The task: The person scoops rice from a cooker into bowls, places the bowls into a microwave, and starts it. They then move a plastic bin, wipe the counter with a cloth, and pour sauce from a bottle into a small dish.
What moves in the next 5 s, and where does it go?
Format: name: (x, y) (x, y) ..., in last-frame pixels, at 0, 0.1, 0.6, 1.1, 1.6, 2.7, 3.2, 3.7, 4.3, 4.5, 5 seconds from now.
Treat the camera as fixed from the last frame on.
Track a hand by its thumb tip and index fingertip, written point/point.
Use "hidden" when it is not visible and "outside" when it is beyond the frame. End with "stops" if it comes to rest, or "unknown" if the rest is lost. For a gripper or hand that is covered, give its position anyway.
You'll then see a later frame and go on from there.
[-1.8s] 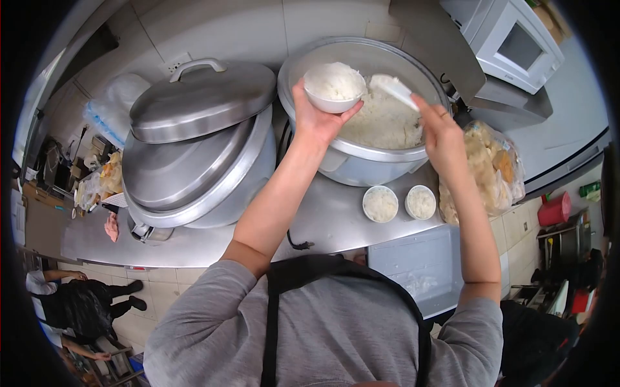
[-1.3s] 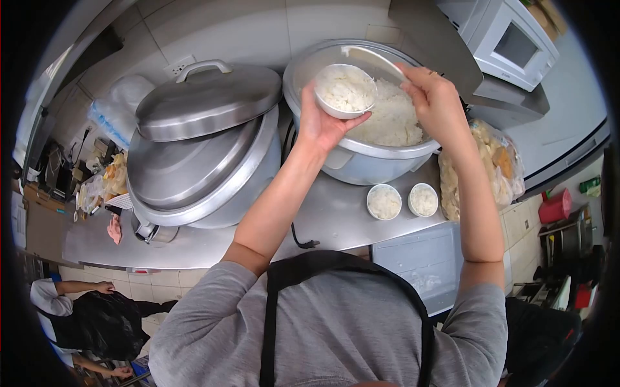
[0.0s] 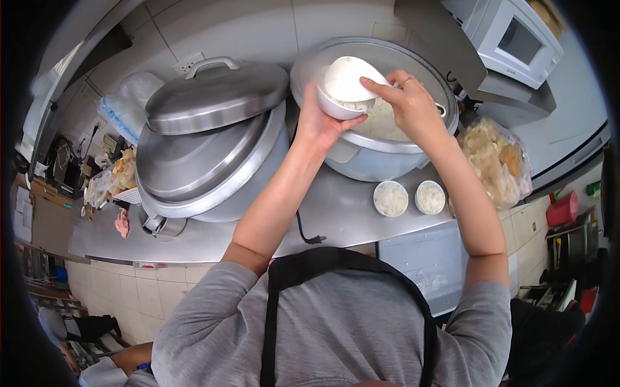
white rice bowl: (344, 101) (345, 98) (339, 97) (333, 121) (343, 207) (353, 197) stops
white rice paddle: (355, 78) (357, 69) (386, 60) (387, 99) (386, 128) (386, 128) (386, 128) (386, 128) hidden hidden hidden
steel rice cooker lid: (217, 95) (217, 95) (217, 95) (217, 95) (217, 95) (217, 95) (217, 95) (218, 97) (327, 68) (362, 81) (371, 101)
left hand: (316, 74)/(342, 72) (315, 74)/(341, 71) (310, 84)/(343, 78) (297, 104)/(337, 103) (331, 189)/(342, 195) (251, 182)/(267, 165) (192, 47)/(189, 41) (201, 67)/(207, 57) (299, 10)/outside (348, 27)/(355, 18) (370, 48)/(374, 41)
right hand: (398, 95)/(365, 80) (401, 93)/(368, 75) (410, 78)/(394, 60) (390, 103)/(386, 96) (443, 159)/(441, 152) (405, 195)/(410, 182) (414, 195)/(409, 197) (427, 225)/(428, 222) (418, 269)/(422, 260) (413, 262)/(418, 252) (364, 221)/(367, 209)

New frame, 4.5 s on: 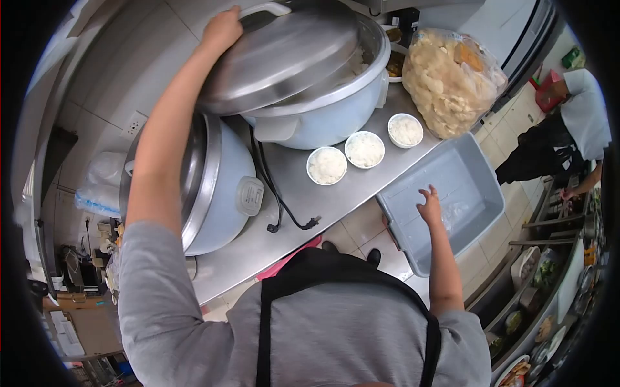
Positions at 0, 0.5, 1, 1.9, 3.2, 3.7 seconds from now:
steel rice cooker lid: (279, 56) (301, 69) (311, 69) (314, 49) stops
pink cloth: (148, 291) (148, 291) (148, 291) (148, 291) (257, 259) (379, 220)
left hand: (234, 19)/(237, 7) (267, 24)/(269, 16) (279, 55)/(278, 43) (190, 308)/(189, 307) (221, 292)/(216, 275) (332, 294)/(334, 271)
right hand: (421, 201)/(421, 190) (348, 183)/(347, 170) (424, 190)/(428, 192) (432, 208)/(433, 202) (214, 306)/(208, 282) (387, 217)/(377, 221)

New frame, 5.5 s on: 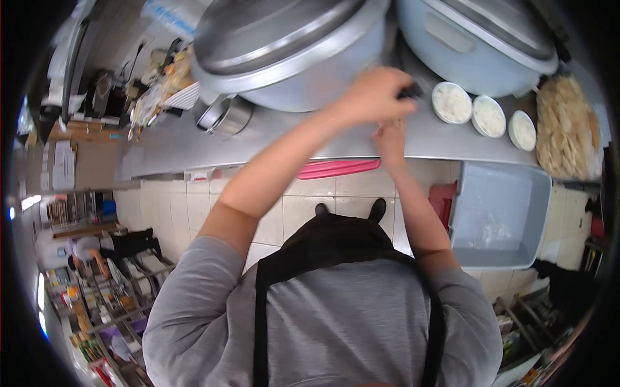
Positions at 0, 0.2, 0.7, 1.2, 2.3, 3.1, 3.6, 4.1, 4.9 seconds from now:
pink cloth: hidden (277, 162) (250, 156) (225, 151) (438, 295) (482, 272) (437, 280) (396, 287) (511, 165)
gray plastic bin: (499, 215) (499, 215) (499, 215) (499, 215) (499, 215) (482, 218) (440, 213) (370, 206) (364, 210)
red plastic bucket: (442, 203) (442, 203) (442, 203) (442, 203) (442, 203) (441, 219) hidden hidden hidden
black power cord: (409, 92) (412, 92) (429, 114) stops
left hand: (412, 106)/(409, 92) (411, 151)/(413, 132) (213, 192)/(218, 179) (214, 194)/(218, 187) (413, 223)/(409, 224) (442, 201)/(443, 213) (384, 215)/(390, 215) (286, 213)/(288, 212) (381, 166)/(378, 157)
right hand: (366, 122)/(372, 107) (288, 152)/(288, 141) (243, 156)/(240, 147) (220, 173)/(214, 161) (449, 293)/(448, 290) (480, 263)/(490, 267) (428, 272)/(444, 276) (411, 284)/(407, 282) (501, 164)/(509, 160)

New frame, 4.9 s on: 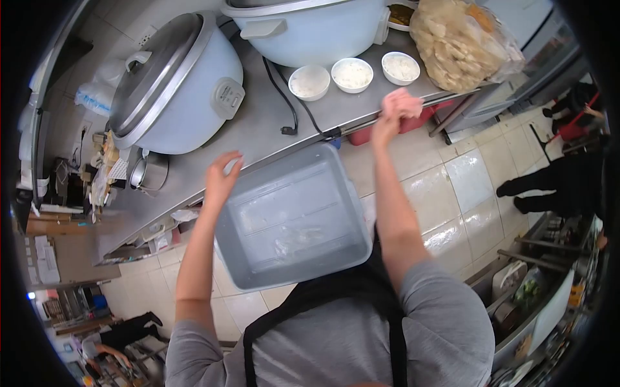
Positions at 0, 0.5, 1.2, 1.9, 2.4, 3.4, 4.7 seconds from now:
white rice bowl: (400, 68) (400, 68) (400, 68) (400, 68) (400, 68) (400, 68) (422, 49)
pink cloth: (401, 104) (382, 98) (302, 145) (345, 112) (272, 117) stops
black power cord: (302, 104) (271, 101) (242, 118) (237, 115) (254, 107) (263, 128) (263, 128)
left hand: (242, 158)/(239, 152) (288, 126)/(271, 110) (237, 137)/(232, 131) (230, 132)/(227, 125) (248, 136)/(240, 120) unknown
right hand: (388, 108)/(395, 99) (392, 103)/(392, 89) (307, 148)/(296, 145) (342, 119)/(335, 107) (320, 51)/(300, 23) unknown

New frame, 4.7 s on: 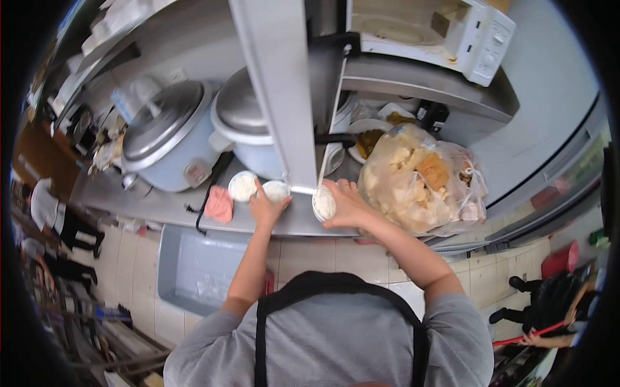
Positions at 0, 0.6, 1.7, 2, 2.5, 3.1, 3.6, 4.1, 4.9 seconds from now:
white rice bowl: (243, 186) (243, 186) (243, 186) (243, 186) (243, 186) (243, 186) (239, 187) (248, 204) (416, 25)
white rice bowl: (275, 192) (279, 197) (396, 13) (373, 15) stops
white rice bowl: (325, 203) (425, 25) (410, 19) (410, 19) (410, 19) (410, 19) hidden hidden hidden
left hand: (289, 198)/(255, 178) (300, 200)/(266, 178) (413, 15)/outside (393, 12)/outside (436, 41)/(419, 24) (252, 228)/(250, 226) (235, 284)/(231, 282) (225, 275)/(220, 269) (229, 173)/(224, 154)
right hand: (328, 222)/(323, 180) (422, 30)/(423, 0) (466, 36)/(459, 23) (479, 74)/(469, 81) (474, 86)/(443, 82) (313, 191)/(285, 201) (233, 203)/(232, 167) (247, 216)/(236, 186) (413, 27)/outside

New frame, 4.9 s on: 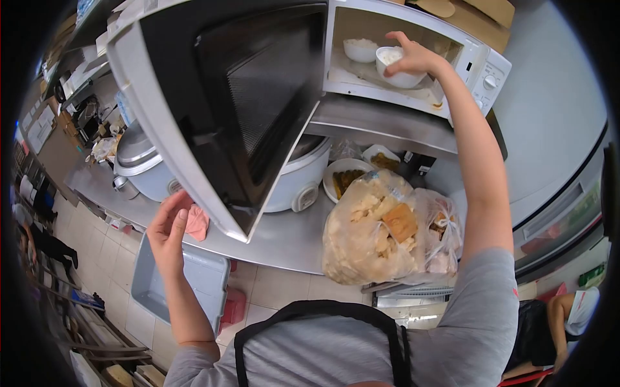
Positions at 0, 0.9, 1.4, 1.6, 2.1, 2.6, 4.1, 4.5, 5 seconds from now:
white microwave door: (232, 106) (416, 84) (393, 66) stops
white microwave timer knob: (480, 103) (479, 106) (479, 108) (482, 109) (479, 109) (477, 107) (422, 143) hidden hidden
left hand: (183, 209)/(182, 190) (460, 175)/(468, 141) (433, 162)/(437, 140) (364, 195)/(371, 175) (297, 254)/(295, 245) (315, 269)/(311, 258) (180, 330)/(175, 324) (164, 336)/(160, 333) (182, 362)/(181, 365)
right hand: (390, 70)/(389, 34) (506, 113)/(503, 113) (481, 100)/(470, 108) (480, 101)/(471, 111) (475, 105)/(477, 109) (477, 103)/(471, 108) (236, 203)/(236, 205) (197, 233)/(187, 224) (190, 228)/(189, 221)

